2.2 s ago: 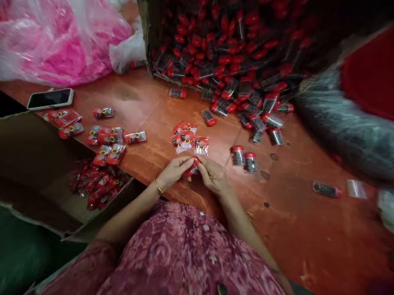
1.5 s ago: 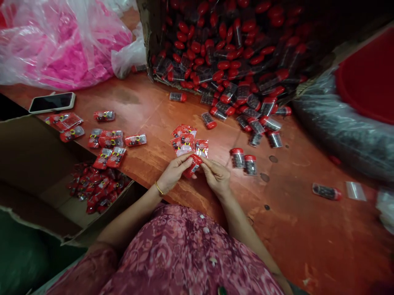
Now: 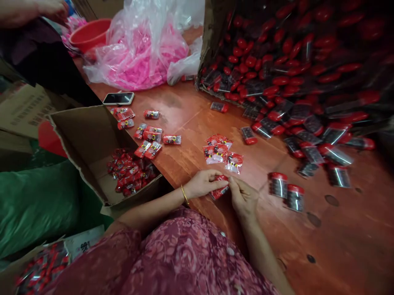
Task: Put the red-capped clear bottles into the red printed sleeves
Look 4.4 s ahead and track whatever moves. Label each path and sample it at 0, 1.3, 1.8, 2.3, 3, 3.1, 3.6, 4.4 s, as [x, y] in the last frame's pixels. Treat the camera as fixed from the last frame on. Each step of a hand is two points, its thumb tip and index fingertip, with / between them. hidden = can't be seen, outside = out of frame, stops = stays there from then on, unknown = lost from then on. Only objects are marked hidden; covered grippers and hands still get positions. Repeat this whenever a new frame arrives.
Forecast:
red printed sleeve: hidden hidden hidden [230, 143] [250, 148] [252, 152] [253, 163] [257, 163]
right hand: [229, 180]/[221, 176] [225, 175]/[218, 169] [226, 175]/[219, 171] [242, 169]/[236, 163] [254, 155]/[244, 160] [256, 158]/[245, 165] [265, 167]/[254, 177] [272, 180]/[283, 179]

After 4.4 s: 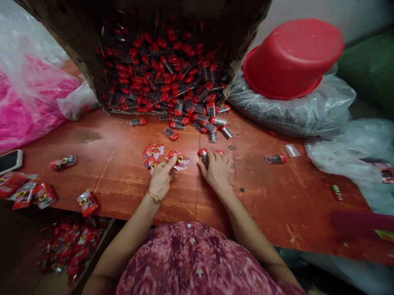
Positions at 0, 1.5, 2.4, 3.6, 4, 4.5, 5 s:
red-capped clear bottle: [204, 157] [193, 173] [171, 167] [70, 183] stops
red-capped clear bottle: [220, 156] [220, 156] [220, 156] [220, 156] [220, 156] [212, 162] [201, 180]
red printed sleeve: [176, 158] [182, 162] [168, 165] [70, 183] stops
red printed sleeve: hidden hidden hidden [182, 157] [184, 164] [185, 163] [188, 167]
left hand: [179, 156]/[176, 162] [192, 168]/[187, 167] [183, 166]/[183, 168] [180, 162]/[180, 155] [188, 162]/[186, 165] [184, 158]/[183, 163] [189, 162]/[188, 166]
right hand: [199, 160]/[205, 155] [195, 170]/[193, 172] [176, 172]/[187, 175] [184, 162]/[183, 161] [189, 164]/[187, 172] [215, 168]/[211, 162] [205, 176]/[200, 181]

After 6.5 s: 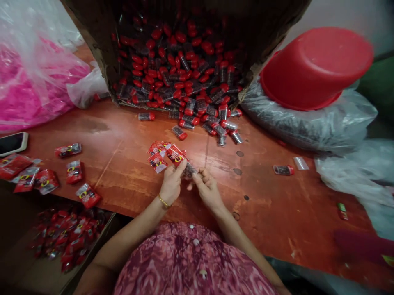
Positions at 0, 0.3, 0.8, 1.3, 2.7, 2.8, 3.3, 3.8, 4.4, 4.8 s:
red-capped clear bottle: [185, 167] [165, 165] [103, 172] [108, 171] stops
red-capped clear bottle: [179, 133] [179, 133] [183, 138] [204, 157] [207, 157] [208, 158] [202, 164] [201, 182] [200, 177] [196, 174]
red printed sleeve: [177, 157] [162, 164] [101, 172] [107, 171] stops
red printed sleeve: [180, 156] [180, 156] [180, 156] [182, 157] [185, 164] [186, 163] [182, 161] [188, 165] [192, 159] [186, 157]
left hand: [190, 161]/[191, 165] [174, 162]/[179, 165] [111, 164]/[113, 163] [183, 163]/[184, 158] [186, 163]/[182, 168] [186, 162]/[183, 166] [182, 160]/[179, 164] [188, 166]/[186, 166] [195, 172]/[187, 169] [189, 167]/[181, 168]
right hand: [193, 172]/[193, 173] [171, 168]/[181, 170] [186, 143]/[181, 136] [198, 168]/[198, 162] [208, 154]/[198, 150] [211, 154]/[200, 151] [205, 168]/[201, 163] [204, 186]/[202, 189] [198, 176]/[197, 181] [195, 174]/[192, 177]

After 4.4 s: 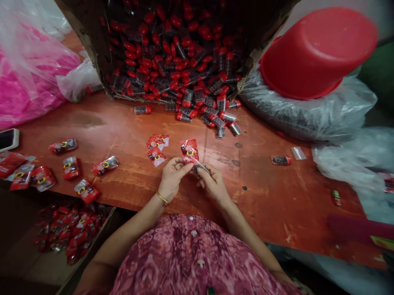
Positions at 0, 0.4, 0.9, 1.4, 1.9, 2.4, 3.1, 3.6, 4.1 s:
red-capped clear bottle: [199, 169] [195, 166] [192, 162] [182, 161] [187, 157] [187, 158] [181, 160] [169, 164] [79, 174]
red printed sleeve: [190, 152] [184, 150] [183, 149] [175, 151] [181, 149] [179, 152] [174, 153] [167, 162] [79, 174]
left hand: [194, 164]/[186, 161] [187, 159]/[179, 161] [186, 156]/[185, 158] [188, 155]/[188, 156] [188, 154]/[194, 160] [185, 155]/[190, 160] [190, 157]/[188, 157] [183, 165]/[186, 166] [122, 154]/[129, 151]
right hand: [197, 169]/[196, 173] [194, 166]/[191, 170] [192, 166]/[189, 169] [188, 164]/[189, 166] [192, 161]/[194, 165] [188, 162]/[192, 164] [185, 170]/[186, 161] [177, 168]/[187, 162] [215, 137]/[211, 129]

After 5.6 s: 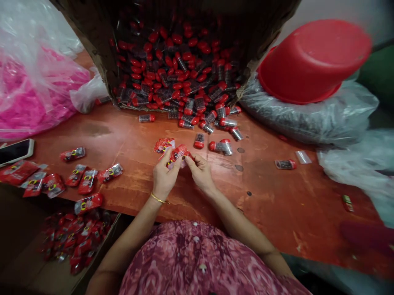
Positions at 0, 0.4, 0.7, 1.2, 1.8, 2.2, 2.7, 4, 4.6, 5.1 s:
red-capped clear bottle: [216, 147] [216, 147] [216, 147] [216, 170] [204, 177] [193, 167] [193, 168] [86, 177] stops
red printed sleeve: [180, 154] [185, 160] [183, 161] [184, 162] [189, 167] [183, 159] [183, 161] [86, 177] stops
red printed sleeve: hidden hidden hidden hidden hidden hidden hidden [169, 161] [174, 161] [185, 157]
left hand: [181, 160]/[179, 152] [187, 162]/[187, 162] [183, 156]/[181, 160] [183, 156]/[182, 161] [196, 164]/[191, 167] [194, 165]/[190, 163] [193, 160]/[193, 162] [153, 163]/[151, 155] [175, 162]/[178, 159] [187, 161]/[189, 165]
right hand: [185, 157]/[183, 162] [189, 162]/[188, 170] [200, 155]/[197, 152] [213, 172]/[211, 173] [201, 182]/[200, 181] [199, 172]/[198, 175] [195, 173]/[194, 174] [221, 159]/[224, 150] [186, 165]/[184, 162] [193, 159]/[192, 167]

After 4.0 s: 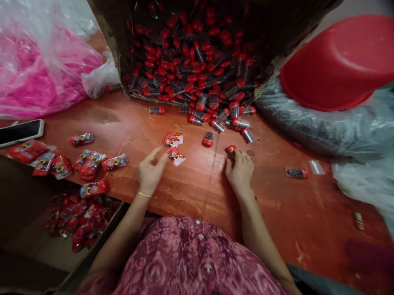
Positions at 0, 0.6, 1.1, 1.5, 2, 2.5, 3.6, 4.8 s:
red-capped clear bottle: [233, 153] [233, 153] [233, 153] [233, 153] [228, 162] [215, 177] [198, 163] [103, 173]
red printed sleeve: [176, 156] [181, 156] [194, 154] [196, 159] [196, 157] [199, 163] [191, 150] [103, 173]
left hand: [160, 156]/[159, 148] [182, 157]/[184, 155] [196, 158]/[196, 162] [201, 157]/[197, 161] [195, 153]/[194, 156] [203, 159]/[198, 165] [200, 154]/[202, 161] [171, 144]/[173, 143]
right hand: [229, 159]/[233, 150] [193, 161]/[191, 158] [202, 156]/[200, 165] [205, 158]/[201, 169] [234, 165]/[228, 160] [223, 176]/[214, 174] [206, 167]/[202, 164] [193, 165]/[193, 168]

